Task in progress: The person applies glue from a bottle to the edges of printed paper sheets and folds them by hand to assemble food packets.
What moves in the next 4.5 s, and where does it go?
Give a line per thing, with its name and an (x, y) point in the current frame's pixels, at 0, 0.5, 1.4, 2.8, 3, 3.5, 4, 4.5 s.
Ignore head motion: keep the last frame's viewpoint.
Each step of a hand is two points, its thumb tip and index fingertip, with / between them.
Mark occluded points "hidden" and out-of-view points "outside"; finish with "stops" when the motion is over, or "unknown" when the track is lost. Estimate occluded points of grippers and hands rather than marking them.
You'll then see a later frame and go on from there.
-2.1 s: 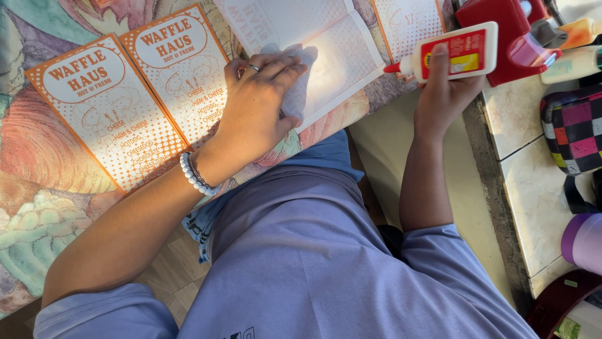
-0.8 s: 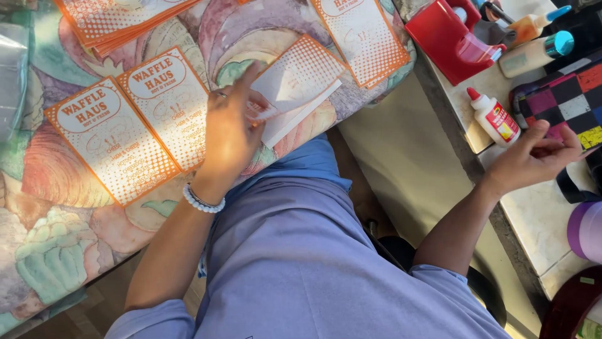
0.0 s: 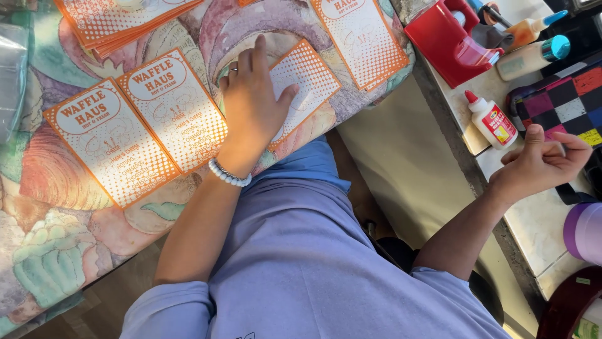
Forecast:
orange and white Waffle Haus paper sheet: (297, 90) (285, 89) (285, 89) (312, 101) (298, 100) (283, 107) (266, 82) (278, 74)
left hand: (297, 86)/(260, 39) (482, 193)/(458, 138) (377, 102)/(343, 70) (308, 66)/(303, 62) (280, 76)/(271, 64) (251, 85)/(237, 83) (276, 105)/(262, 93) (221, 99)/(219, 102)
right hand: (540, 123)/(552, 142) (471, 138)/(503, 87) (349, 36)/outside (347, 71)/(393, 19) (315, 78)/(369, 7) (326, 93)/(356, 24) (301, 93)/(343, 39) (317, 69)/(371, 24)

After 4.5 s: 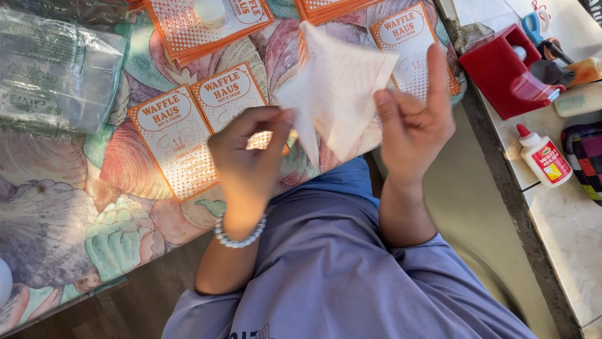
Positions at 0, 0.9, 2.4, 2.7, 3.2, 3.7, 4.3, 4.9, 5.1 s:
orange and white Waffle Haus paper sheet: (337, 92) (323, 92) (334, 133) (323, 124) (331, 118) (338, 127) (345, 125) (353, 124) (352, 125)
left hand: (287, 112)/(284, 114) (279, 75)/(274, 53) (297, 106)/(296, 101) (308, 103)/(308, 97) (295, 101)/(294, 96) (301, 122)/(301, 121) (278, 116)/(273, 113) (273, 114)/(275, 112) (272, 112)/(274, 112)
right hand: (375, 91)/(436, 54) (356, 91)/(358, 72) (375, 97)/(397, 63) (325, 110)/(332, 87) (366, 117)/(399, 50) (362, 144)/(422, 44) (410, 101)/(471, 40) (423, 94)/(485, 43) (421, 97)/(481, 43)

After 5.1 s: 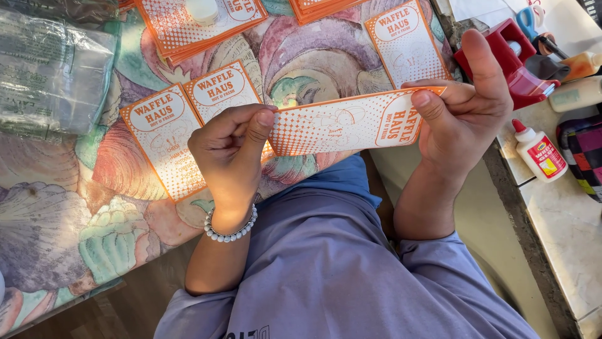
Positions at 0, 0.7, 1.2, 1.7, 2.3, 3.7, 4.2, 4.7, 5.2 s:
orange and white Waffle Haus paper sheet: (348, 122) (336, 124) (330, 128) (339, 120) (393, 104) (409, 51) stops
orange and white Waffle Haus paper sheet: (225, 98) (225, 98) (225, 98) (225, 98) (225, 98) (327, 99) (328, 74) (351, 77) (323, 74)
left hand: (267, 111)/(269, 110) (318, 150)/(306, 112) (327, 162)/(310, 117) (321, 169)/(299, 121) (312, 181)/(294, 145) (316, 131)/(322, 111) (304, 118)/(325, 101) (278, 132)/(307, 111) (297, 144)/(314, 118)
right hand: (418, 93)/(477, 38) (355, 84)/(352, 70) (337, 125)/(335, 83) (374, 98)/(373, 71) (407, 117)/(453, 68) (339, 107)/(366, 67) (351, 80)/(357, 23) (471, 98)/(493, 68) (527, 166)/(548, 139)

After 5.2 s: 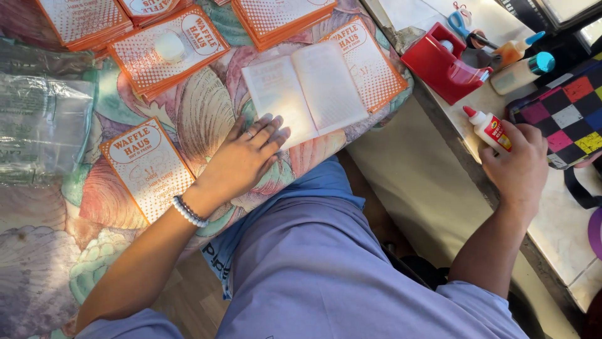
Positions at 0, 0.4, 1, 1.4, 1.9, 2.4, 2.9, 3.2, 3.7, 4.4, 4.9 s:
white glue bottle with red tip: (492, 132) (500, 131) (461, 93) (336, 92) (321, 102) (331, 78) (279, 137) (292, 129) (287, 131) (282, 136) (303, 122)
left hand: (277, 157)/(288, 132) (269, 151)/(275, 143) (273, 150)/(279, 126) (273, 147)/(274, 117) (272, 147)/(267, 115) (269, 151)/(269, 118) (270, 151)/(267, 119) (271, 152)/(265, 117) (273, 151)/(262, 115) (272, 152)/(268, 119) (272, 151)/(268, 118)
right hand: (490, 149)/(503, 122) (502, 145)/(508, 126) (484, 85)/(480, 67) (334, 99)/(340, 86) (324, 114)/(344, 89) (344, 75)/(350, 70) (286, 143)/(297, 123) (303, 129)/(320, 118) (301, 129)/(315, 123) (298, 132)/(312, 127) (320, 118)/(335, 113)

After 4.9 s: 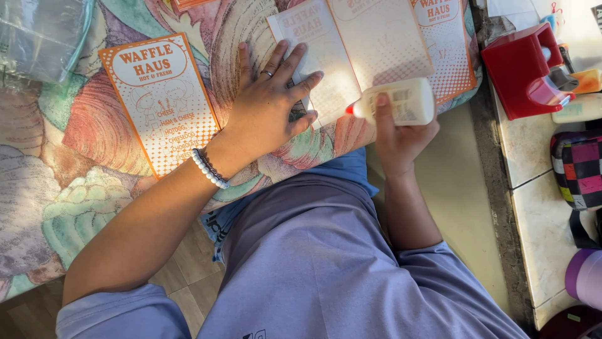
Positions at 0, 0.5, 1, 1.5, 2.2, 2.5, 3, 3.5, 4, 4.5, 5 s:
white glue bottle with red tip: (396, 103) (412, 97) (475, 112) (450, 125) (408, 98) (380, 94) (367, 97) (381, 89) (405, 77) (423, 67) (437, 64)
orange and white Waffle Haus paper sheet: (347, 49) (347, 49) (335, 62) (299, 44) (326, 58) (321, 38) (327, 45) (329, 39) stops
left hand: (313, 117)/(320, 77) (313, 118)/(320, 68) (312, 112)/(316, 84) (303, 111)/(311, 87) (305, 96)/(321, 74) (306, 100)/(314, 73) (304, 110)/(313, 74) stops
right hand: (384, 95)/(401, 93) (401, 89)/(422, 87) (471, 107)/(492, 107) (443, 117)/(444, 117) (397, 93)/(400, 96) (364, 95)/(367, 87) (349, 95)/(366, 84) (367, 83)/(378, 78) (389, 69)/(397, 70) (409, 58)/(413, 61) (425, 56)/(453, 49)

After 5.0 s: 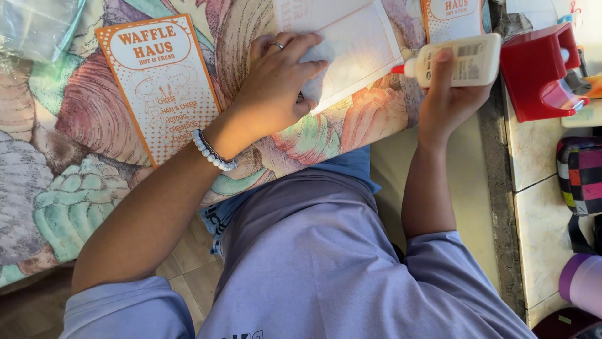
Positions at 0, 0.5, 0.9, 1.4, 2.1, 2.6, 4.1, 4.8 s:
white glue bottle with red tip: (454, 62) (467, 56) (461, 58) (532, 135) (548, 161) stops
orange and white Waffle Haus paper sheet: (337, 30) (337, 28) (336, 28) (384, 33) (346, 67) (387, 81) (377, 108) (344, 126)
left hand: (309, 106)/(324, 67) (310, 105)/(324, 68) (309, 105)/(324, 68) (349, 55)/(302, 13) (328, 64)/(325, 23) (352, 91)/(333, 91) (338, 102)/(336, 98) (291, 114)/(290, 101)
right hand: (443, 53)/(473, 46) (456, 45)/(484, 41) (456, 49)/(484, 43) (527, 130)/(591, 128) (580, 157)/(591, 162) (425, 88)/(505, 41) (373, 106)/(408, 61) (385, 115)/(443, 37)

